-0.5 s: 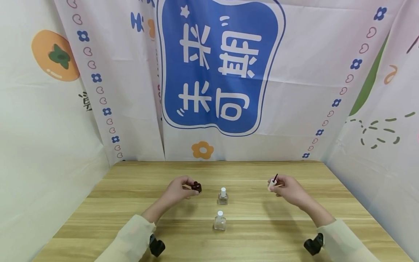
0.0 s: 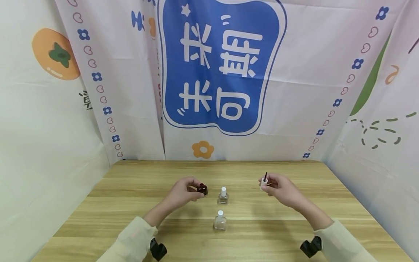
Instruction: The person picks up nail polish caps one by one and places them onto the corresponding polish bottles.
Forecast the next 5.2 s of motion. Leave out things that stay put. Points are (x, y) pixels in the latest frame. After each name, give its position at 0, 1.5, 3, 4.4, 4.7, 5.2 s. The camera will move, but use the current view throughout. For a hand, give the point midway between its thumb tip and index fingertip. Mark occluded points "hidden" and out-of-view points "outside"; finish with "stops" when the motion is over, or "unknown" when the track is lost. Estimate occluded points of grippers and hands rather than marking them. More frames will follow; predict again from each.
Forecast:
dark red nail polish bottle: (202, 190) (216, 198) (219, 202) (224, 206) stops
white nail polish cap with brush: (264, 183) (239, 192) (237, 194) (229, 194) stops
left hand: (198, 192) (211, 200) (214, 203) (220, 207) stops
right hand: (255, 185) (231, 193) (229, 196) (220, 198) stops

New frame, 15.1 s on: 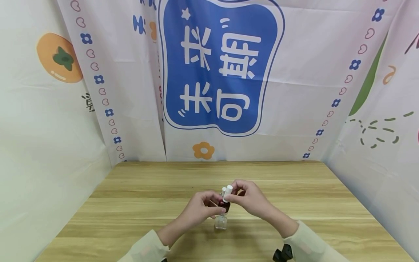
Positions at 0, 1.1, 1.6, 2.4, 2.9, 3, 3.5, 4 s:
dark red nail polish bottle: (225, 206) (225, 205) (225, 206) (224, 205) (221, 200) (220, 199) (215, 194) (212, 196)
white nail polish cap with brush: (228, 192) (228, 193) (227, 192) (228, 191) (224, 189) (223, 188) (218, 184) (213, 186)
left hand: (219, 206) (220, 205) (220, 205) (219, 205) (217, 201) (217, 201) (211, 195) (207, 196)
right hand: (221, 196) (220, 195) (220, 196) (220, 195) (217, 191) (217, 190) (211, 186) (207, 187)

